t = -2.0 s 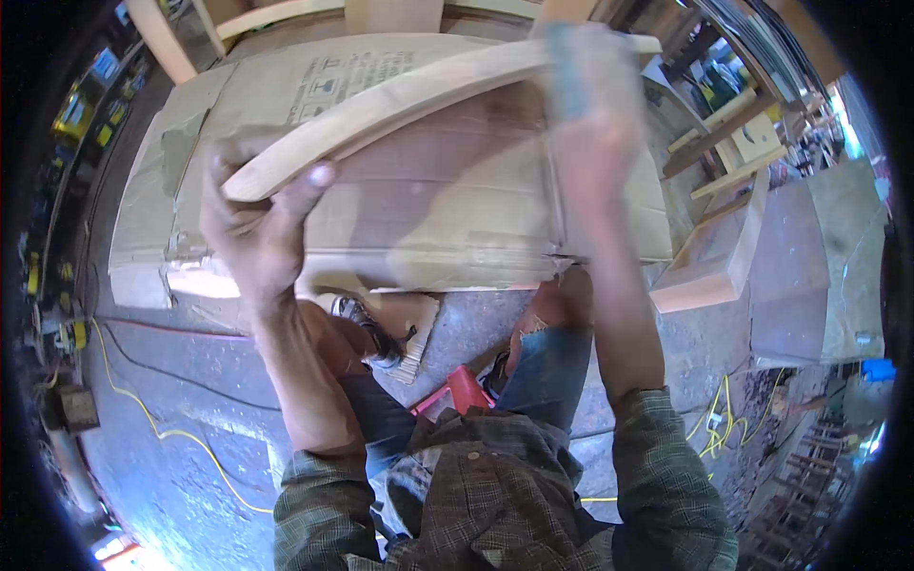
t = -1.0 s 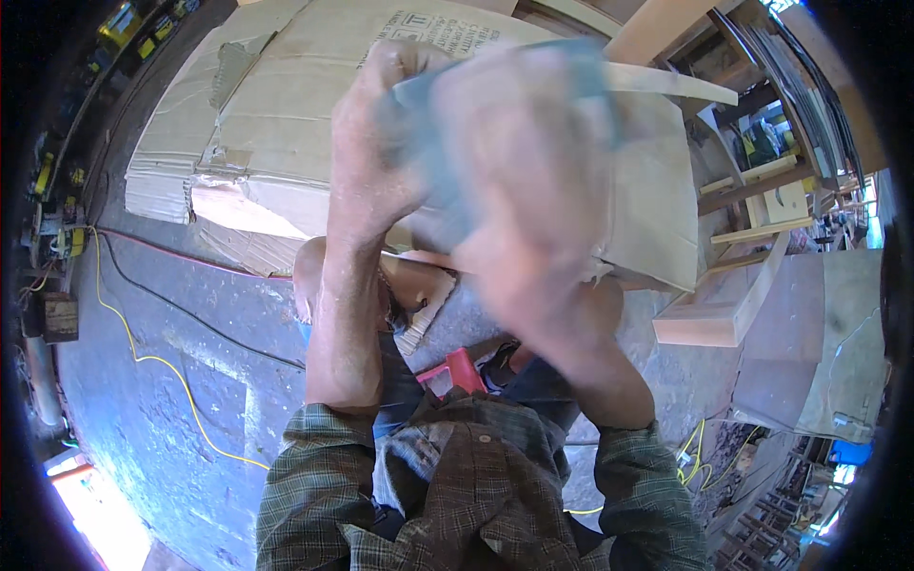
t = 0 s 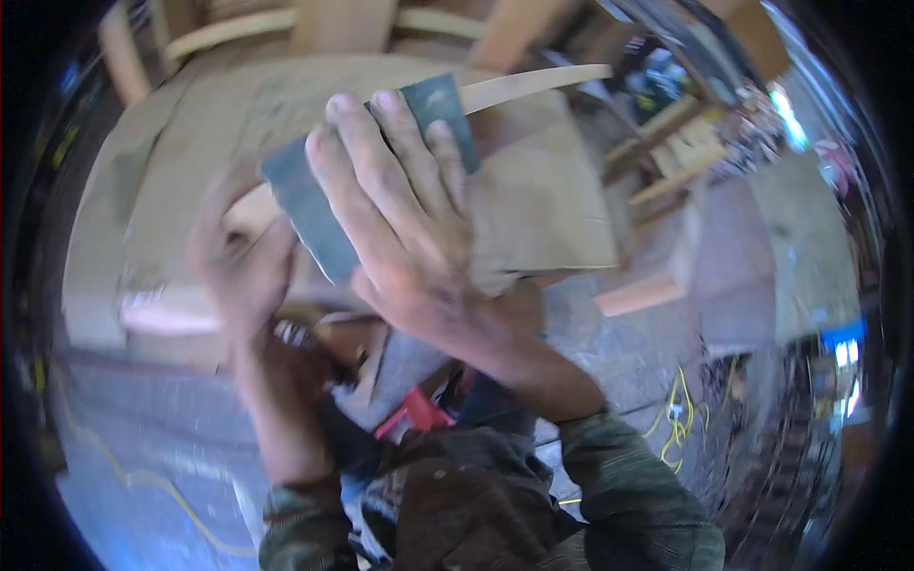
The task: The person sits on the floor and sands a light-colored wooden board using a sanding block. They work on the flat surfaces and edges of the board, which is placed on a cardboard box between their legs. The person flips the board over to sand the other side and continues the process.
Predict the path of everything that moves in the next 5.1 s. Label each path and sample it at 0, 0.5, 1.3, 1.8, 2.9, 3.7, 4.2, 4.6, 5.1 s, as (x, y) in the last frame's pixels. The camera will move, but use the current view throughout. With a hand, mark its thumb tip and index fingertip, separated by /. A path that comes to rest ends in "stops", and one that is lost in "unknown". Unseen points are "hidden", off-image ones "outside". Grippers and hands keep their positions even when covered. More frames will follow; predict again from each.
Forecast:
curved light wooden board: (486, 94) (481, 93) (486, 96) (469, 110) (421, 129) (422, 113) (408, 123) (408, 126) (372, 140)
blue-green sanding block: (368, 171) (366, 191) (379, 205) (372, 232) (532, 105) (603, 100) (578, 108) (584, 106) (483, 133)
left hand: (290, 205)/(273, 171) (284, 193)/(287, 158) (302, 208)/(279, 165) (317, 187)/(306, 146) (341, 195)/(311, 155) (268, 209)/(252, 167) (274, 212)/(248, 171) (286, 213)/(260, 173) (308, 207)/(269, 168)
right hand: (319, 229)/(290, 162) (316, 267)/(300, 197) (323, 253)/(329, 177) (326, 258)/(342, 178) (532, 116)/(536, 62) (604, 119)/(610, 74) (582, 103)/(586, 66) (584, 114)/(591, 74) (479, 140)/(470, 92)

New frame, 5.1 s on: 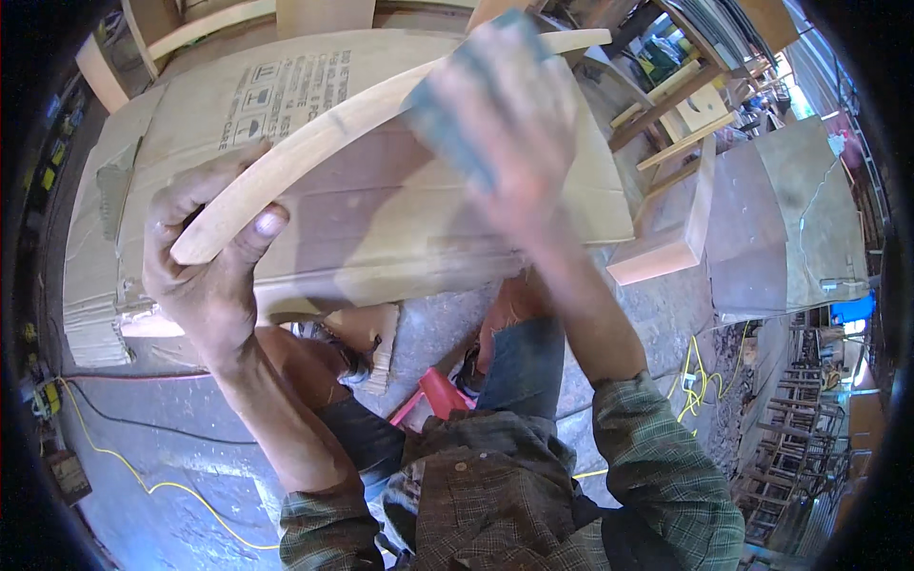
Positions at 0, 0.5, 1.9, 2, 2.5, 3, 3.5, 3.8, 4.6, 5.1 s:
curved light wooden board: (350, 120) (364, 101) (348, 120) (415, 77) (487, 62) (440, 68) (476, 50) (459, 50) (493, 54) (452, 62)
blue-green sanding block: (478, 100) (434, 147) (448, 116) (355, 214) (387, 163) (354, 194) (410, 143) (399, 146) (395, 144) (363, 184)
left hand: (284, 208)/(234, 169) (281, 199)/(242, 164) (282, 190)/(260, 151) (267, 196)/(244, 156) (284, 199)/(259, 150) (272, 196)/(249, 151) (286, 190)/(261, 144) (284, 185)/(263, 141) (259, 200)/(250, 157) (257, 195)/(251, 151)
right hand: (474, 108)/(461, 55) (426, 168)/(395, 102) (384, 164)/(386, 92) (312, 240)/(290, 174) (319, 235)/(305, 166) (308, 242)/(294, 168) (334, 190)/(347, 106) (311, 200)/(319, 128) (300, 224)/(294, 157) (288, 251)/(276, 196)

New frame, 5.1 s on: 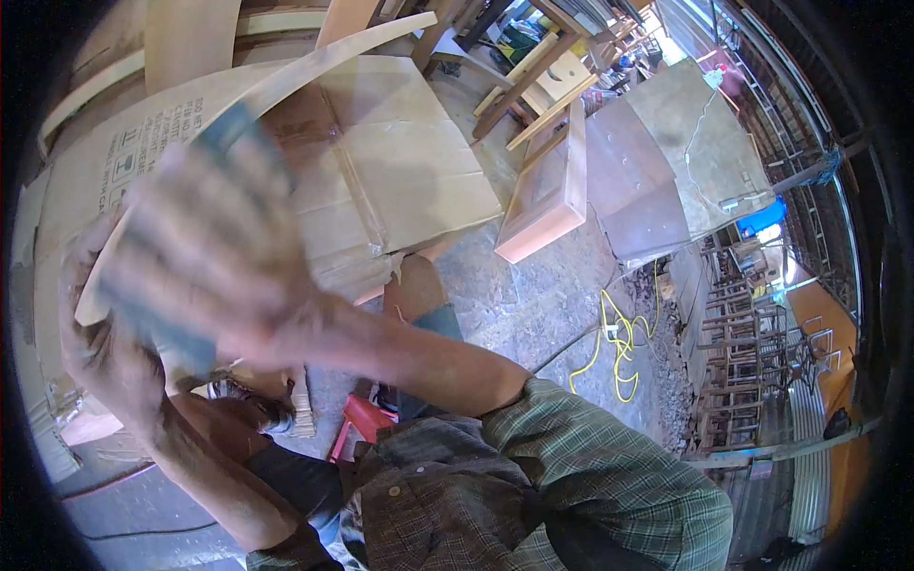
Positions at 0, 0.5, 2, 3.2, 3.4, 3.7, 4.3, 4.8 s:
curved light wooden board: (264, 94) (237, 116) (146, 194) (225, 98) (229, 80) (157, 190) (188, 253) (150, 220)
blue-green sanding block: (197, 236) (177, 292) (240, 168) (438, 94) (418, 165) (384, 257) (356, 367) (350, 376)
left hand: (120, 270)/(110, 229) (134, 262)/(114, 217) (120, 296)/(83, 262) (102, 200)/(52, 158) unknown
right hand: (152, 317)/(128, 267) (145, 344)/(114, 300) (283, 139)/(230, 101) (438, 103)/(435, 93) (424, 158)/(415, 145) (393, 245)/(377, 229) (361, 362)/(351, 360) (355, 369)/(347, 367)

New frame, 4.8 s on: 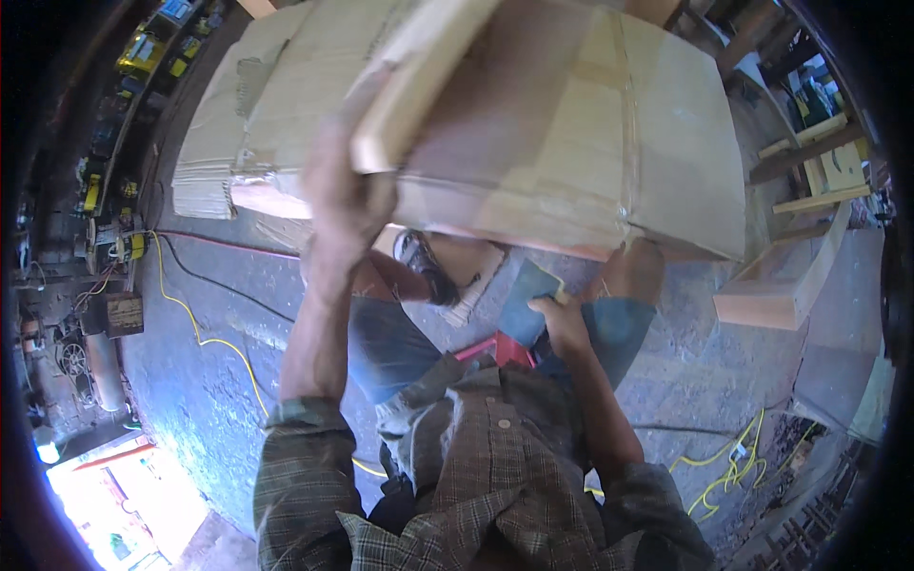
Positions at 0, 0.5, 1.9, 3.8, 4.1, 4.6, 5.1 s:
curved light wooden board: (428, 64) (316, 76) (330, 60) (337, 60) (364, 96) (439, 151) (439, 135)
blue-green sanding block: (528, 303) (599, 131) outside outside (690, 32) (684, 133) (681, 133)
left hand: (403, 140)/(384, 87) (233, 191)/(219, 155) (233, 175)/(216, 158) (239, 168)/(222, 152) (285, 196)/(261, 166) (410, 251)/(427, 201) (569, 133)/(558, 93)
right hand: (537, 300)/(531, 294) (617, 158)/(612, 62) outside outside (684, 31)/(686, 28) (694, 143)/(696, 123) (688, 147)/(690, 121)

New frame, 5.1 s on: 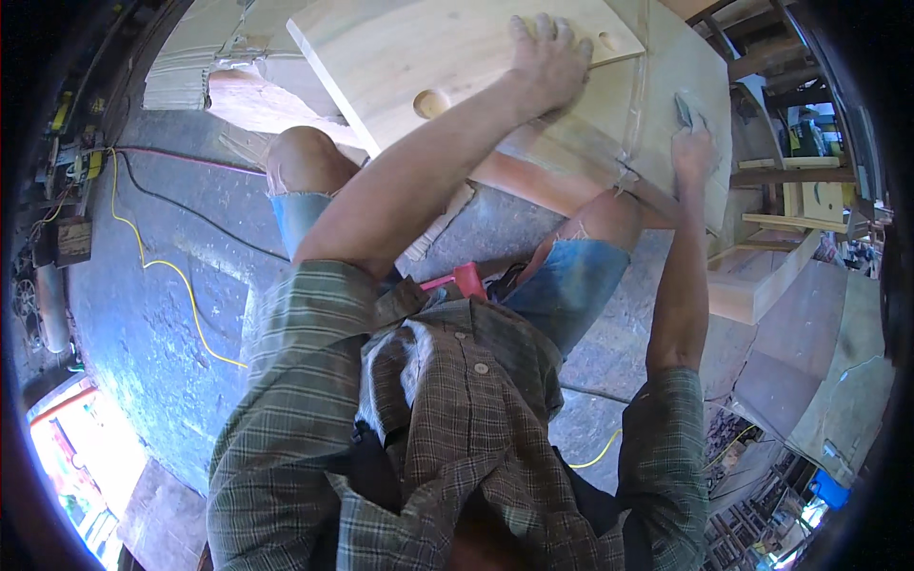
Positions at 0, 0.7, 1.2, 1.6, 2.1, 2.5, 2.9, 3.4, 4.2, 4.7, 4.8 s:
curved light wooden board: (450, 50) (436, 31) (423, 16) (441, 21) (461, 35) (458, 17) (468, 39) (471, 6) (442, 31) stops
left hand: (581, 77)/(580, 40) (352, 123)/(332, 107) (325, 64)/(341, 74) (325, 86)/(330, 93) outside (633, 79)/(647, 59) outside (475, 61)/(468, 21) (395, 41)/(370, 12) (349, 34)/(326, 12) (350, 35)/(328, 13)
right hand: (687, 127)/(694, 105) (690, 132)/(691, 106) (696, 134)/(696, 109) (692, 138)/(696, 112) (663, 117)/(680, 108) (667, 121)/(685, 112) (661, 117)/(683, 105) (523, 54)/(522, 26) (452, 3)/outside outside outside

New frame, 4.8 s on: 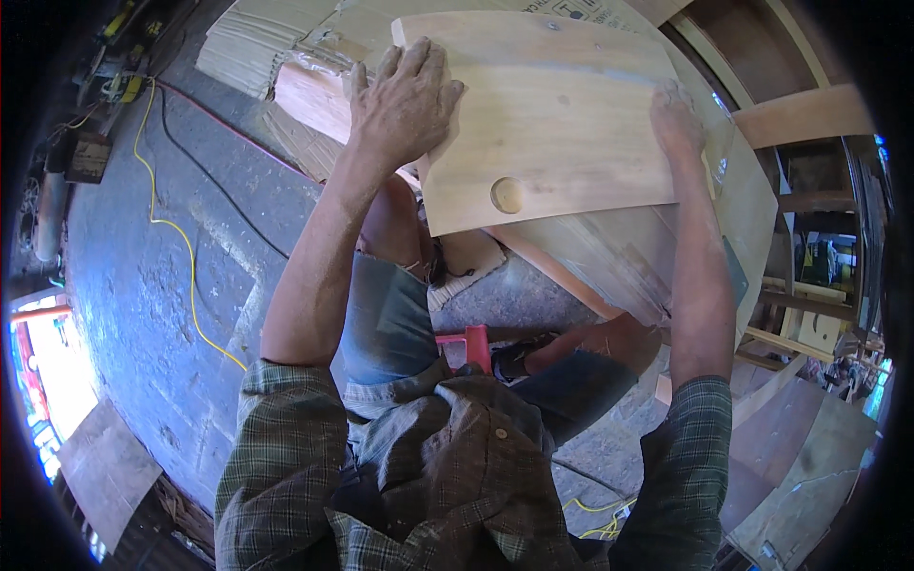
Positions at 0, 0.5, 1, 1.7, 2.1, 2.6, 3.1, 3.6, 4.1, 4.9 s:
curved light wooden board: (546, 117) (546, 128) (546, 122) (622, 96) (626, 87) (619, 107) (458, 18) (361, 64) (383, 45) (585, 153)
left hand: (449, 89)/(429, 49) (438, 90)/(418, 53) (424, 124)/(421, 115) (390, 50)/(383, 33) (356, 3)/outside (297, 12)/outside (289, 36)/(339, 19) (299, 56)/(357, 31) (308, 47)/(367, 29) (453, 69)/(444, 101)
right hand: (653, 89)/(661, 78) (530, 85)/(536, 72) (678, 125)/(688, 132) (778, 217)/(758, 195) (755, 249)/(741, 214) (718, 250)/(710, 215) (662, 395)/(702, 362) (524, 524)/(614, 513) (540, 511)/(632, 476) (704, 229)/(710, 233)

